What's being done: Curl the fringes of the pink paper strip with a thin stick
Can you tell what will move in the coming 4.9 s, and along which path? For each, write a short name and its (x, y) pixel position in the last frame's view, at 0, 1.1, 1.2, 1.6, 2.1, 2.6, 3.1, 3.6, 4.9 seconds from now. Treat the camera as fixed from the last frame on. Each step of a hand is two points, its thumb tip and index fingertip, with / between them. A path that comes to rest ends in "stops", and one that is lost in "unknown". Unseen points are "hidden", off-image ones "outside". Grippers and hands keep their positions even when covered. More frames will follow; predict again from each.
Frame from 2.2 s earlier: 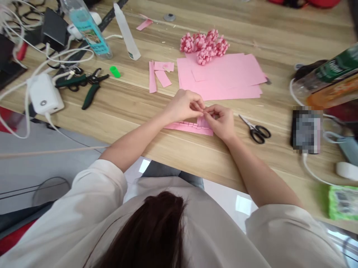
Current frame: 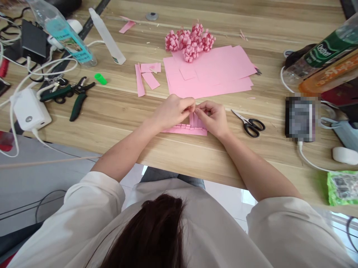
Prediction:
fringed pink paper strip: (183, 129) (179, 128) (179, 128) (179, 128) (179, 131) (178, 132) (178, 133) (178, 134) (179, 131)
thin stick: (195, 109) (192, 109) (192, 110) (192, 113) stops
left hand: (187, 110)/(190, 113) (193, 112)/(187, 110) (193, 111)/(188, 108) (190, 115)/(188, 108) (190, 117)/(184, 109) stops
right hand: (193, 108)/(194, 113) (194, 109)/(195, 113) (194, 109)/(195, 113) (194, 111)/(194, 115) (192, 112)/(192, 116) (191, 114)/(191, 116) stops

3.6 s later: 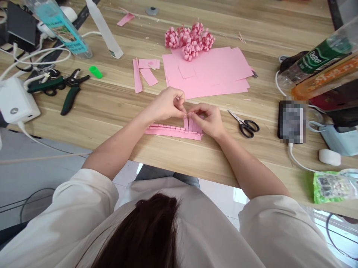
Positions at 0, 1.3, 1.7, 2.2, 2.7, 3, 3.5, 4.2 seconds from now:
fringed pink paper strip: (175, 132) (176, 129) (177, 126) stops
left hand: (187, 118)/(178, 106) (187, 117)/(180, 106) (194, 114)/(182, 103) stops

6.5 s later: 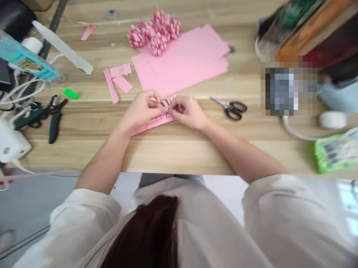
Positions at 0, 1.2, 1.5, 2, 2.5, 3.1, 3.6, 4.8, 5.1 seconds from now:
fringed pink paper strip: (155, 122) (152, 128) (152, 129) (150, 128) (148, 134) (154, 131) (157, 131) (161, 129) (161, 128)
thin stick: (168, 111) (170, 108) (169, 107) (166, 105) (167, 105) (167, 105) (166, 106) (170, 103) (170, 102)
left hand: (167, 112)/(159, 105) (164, 124)/(155, 114) (166, 124)/(156, 114) (167, 117)/(155, 110) (167, 122)/(161, 112) (170, 119)/(163, 110) (170, 115)/(169, 105) (169, 107)/(171, 107) (170, 105)/(170, 106)
right hand: (171, 112)/(170, 115) (170, 105)/(177, 108) (170, 104)/(177, 106) (170, 102)/(177, 105) (169, 101)/(176, 104) (169, 102)/(176, 106) (168, 105)/(173, 108) (170, 105)/(172, 108) (171, 104)/(171, 107)

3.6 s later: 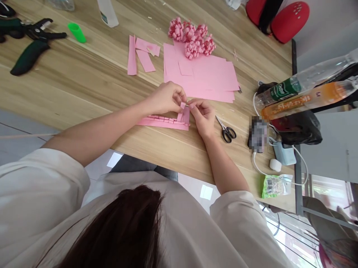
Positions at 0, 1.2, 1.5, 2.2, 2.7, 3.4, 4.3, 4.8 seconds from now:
fringed pink paper strip: (164, 122) (168, 122) (169, 121) (174, 120) (172, 118) (174, 120) (179, 122) (180, 121)
left hand: (180, 114)/(184, 105) (185, 106)/(186, 107) (187, 105)/(186, 106) (186, 104)/(184, 107) (185, 103)/(185, 106) (188, 106)/(187, 106) (191, 107)/(188, 108) (191, 107)/(189, 109)

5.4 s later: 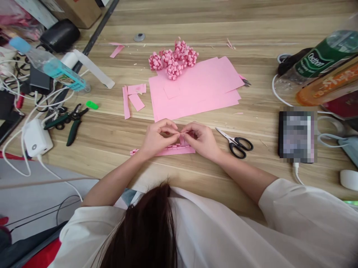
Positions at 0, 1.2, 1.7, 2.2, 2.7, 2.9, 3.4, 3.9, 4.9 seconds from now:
left hand: (180, 135)/(176, 131) (179, 133)/(181, 137) (177, 135)/(180, 135) (180, 136)/(181, 139) (179, 136)/(181, 138) (180, 136)/(180, 138) (180, 136)/(179, 137) (181, 136)/(179, 137) (179, 139)/(173, 138)

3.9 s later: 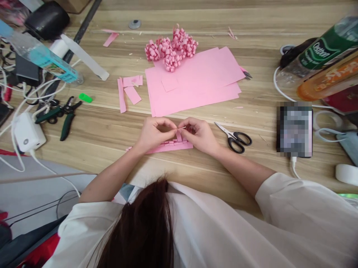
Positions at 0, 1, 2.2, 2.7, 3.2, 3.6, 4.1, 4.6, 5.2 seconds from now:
fringed pink paper strip: (167, 147) (166, 145) (167, 143) (169, 140) (169, 140) (171, 138) (169, 137) (170, 135) (171, 134)
left hand: (178, 131)/(176, 131) (176, 133)/(170, 132) (178, 133)/(170, 129) (177, 132)/(168, 130) (175, 132)/(167, 130) (175, 135)/(172, 131) (170, 134)/(171, 130) (172, 135)/(172, 126) (172, 134)/(171, 123)

